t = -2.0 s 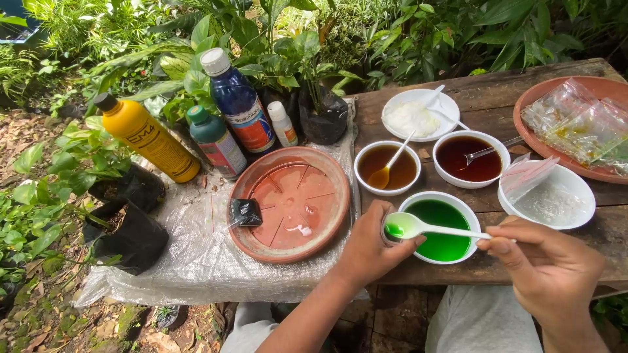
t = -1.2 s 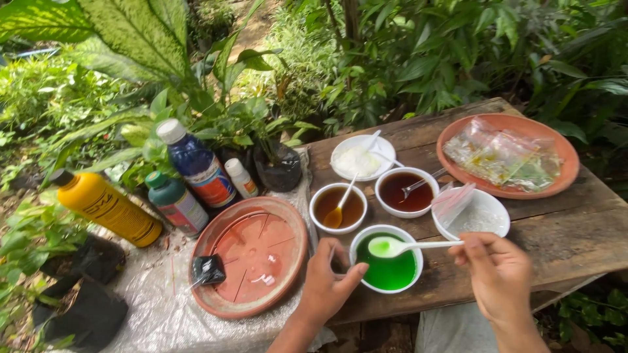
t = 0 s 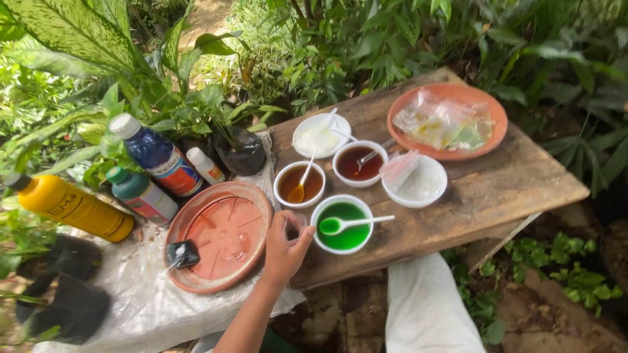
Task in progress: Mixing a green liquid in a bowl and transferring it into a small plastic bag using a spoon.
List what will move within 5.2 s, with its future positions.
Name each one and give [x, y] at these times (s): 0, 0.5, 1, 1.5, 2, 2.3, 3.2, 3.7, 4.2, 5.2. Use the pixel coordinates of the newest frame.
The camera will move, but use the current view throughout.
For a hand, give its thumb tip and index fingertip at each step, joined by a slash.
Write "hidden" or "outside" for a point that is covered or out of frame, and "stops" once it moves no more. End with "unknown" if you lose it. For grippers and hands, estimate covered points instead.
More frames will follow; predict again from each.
white plastic spoon: [351, 224] [351, 224] [351, 224] [351, 224] [348, 228] [349, 227] [341, 224] [320, 234] [317, 237] [354, 218]
small clear zip bag: [293, 231] [292, 232] [293, 232] [284, 242] [292, 243] [295, 242] [298, 240] [295, 241] [293, 241] [275, 235]
left hand: [313, 224]/[299, 222] [311, 228]/[298, 227] [313, 231]/[302, 228] [305, 238]/[291, 236] [310, 239]/[296, 240] [313, 240]/[299, 240] [323, 247]/[299, 238] [321, 247]/[299, 233] [317, 244]/[295, 237] [290, 233]/[280, 230]

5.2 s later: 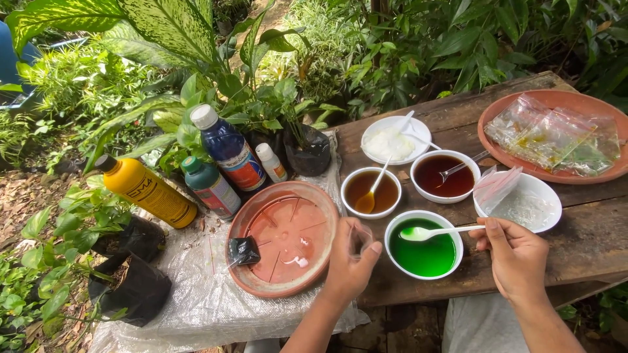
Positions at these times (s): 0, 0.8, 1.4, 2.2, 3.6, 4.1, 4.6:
white plastic spoon: [438, 231] [445, 231] [421, 240] [377, 264] [435, 237] [436, 238] [441, 229]
small clear zip bag: [360, 243] [374, 246] [384, 248] [369, 248] [367, 255] [369, 253] [373, 255]
left hand: [378, 242]/[365, 238] [398, 249]/[378, 242] [414, 253]/[390, 238] [394, 250]/[373, 238] [389, 252]/[368, 251] [392, 253]/[372, 251] [399, 255]/[375, 250]
right hand: [488, 222]/[480, 219] [505, 226]/[495, 223] [475, 232]/[466, 226] [386, 268]/[379, 269] [482, 225]/[474, 226] [485, 225]/[477, 226] [507, 221]/[493, 219]

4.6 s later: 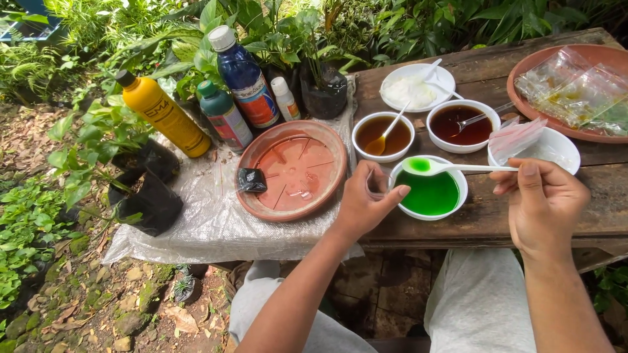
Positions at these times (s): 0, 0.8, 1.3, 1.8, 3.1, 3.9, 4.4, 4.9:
white plastic spoon: [451, 167] [400, 175] [445, 150] [444, 179] [442, 160] [452, 147] [441, 136] [410, 128]
small clear zip bag: [379, 186] [376, 183] [339, 194] [275, 193] [390, 181] [394, 182] [393, 183] [387, 182]
left hand: [405, 187]/[381, 182] [403, 185]/[382, 176] [335, 174]/[335, 163] [253, 180]/[264, 164] [414, 187]/[390, 179] [420, 194]/[392, 181] [422, 197]/[394, 182] [418, 194]/[392, 177]
right hand: [523, 162]/[509, 163] [435, 193]/[423, 181] [540, 144]/[525, 145] [509, 171]/[502, 174] [498, 188]/[494, 183] [513, 183]/[510, 178] [522, 184]/[516, 177] [498, 198]/[489, 184]

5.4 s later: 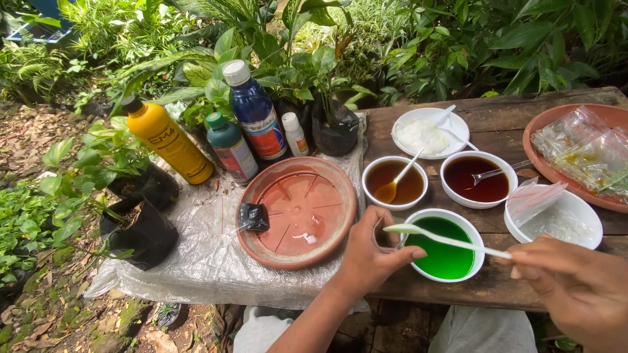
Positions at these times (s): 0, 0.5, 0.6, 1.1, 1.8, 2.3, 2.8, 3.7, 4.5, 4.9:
white plastic spoon: [442, 239] [456, 236] [445, 240] stops
small clear zip bag: [390, 235] [369, 235] [364, 234] [341, 228] [336, 229] [346, 221] [348, 221] [352, 228] stops
left hand: [423, 251]/[392, 232] [401, 244]/[372, 229] [395, 245]/[367, 228] [366, 252]/[338, 217] [322, 216]/[317, 213] [322, 207]/[324, 210] [319, 206]/[327, 213] [340, 216]/[339, 219] stops
right hand: [523, 267]/[514, 250] [513, 241]/[507, 235] [518, 232]/[521, 218] [365, 270]/[366, 242] [340, 239]/[345, 241] [353, 210]/[354, 220] [360, 207]/[358, 216] [358, 213]/[361, 225] [353, 225]/[349, 231] [356, 219]/[362, 228]

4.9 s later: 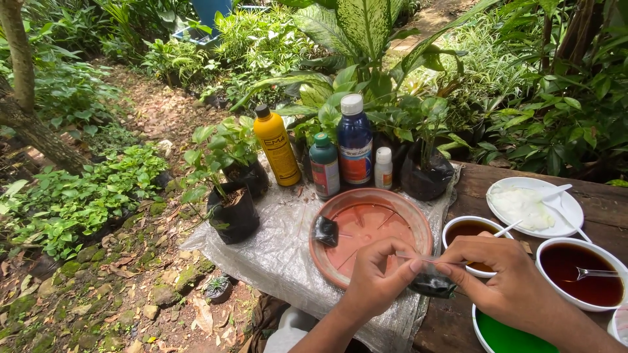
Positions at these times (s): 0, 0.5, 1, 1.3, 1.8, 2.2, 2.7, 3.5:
small clear zip bag: [432, 277] [429, 276] [430, 278] [436, 278] [441, 275] [436, 285] [430, 272] [344, 201]
left hand: [422, 260]/[419, 263] [417, 256]/[422, 261] [423, 263]/[419, 264] [424, 261]/[421, 261] [418, 257]/[424, 262] [433, 269]/[430, 269] [425, 259]/[422, 259] [339, 194]/[340, 194]
right hand: [437, 268]/[440, 278] [437, 268]/[439, 279] [433, 271]/[433, 280] [443, 265]/[442, 273] [447, 265]/[449, 273] [437, 272]/[439, 282] [444, 264]/[437, 267] [467, 248]/[463, 240]

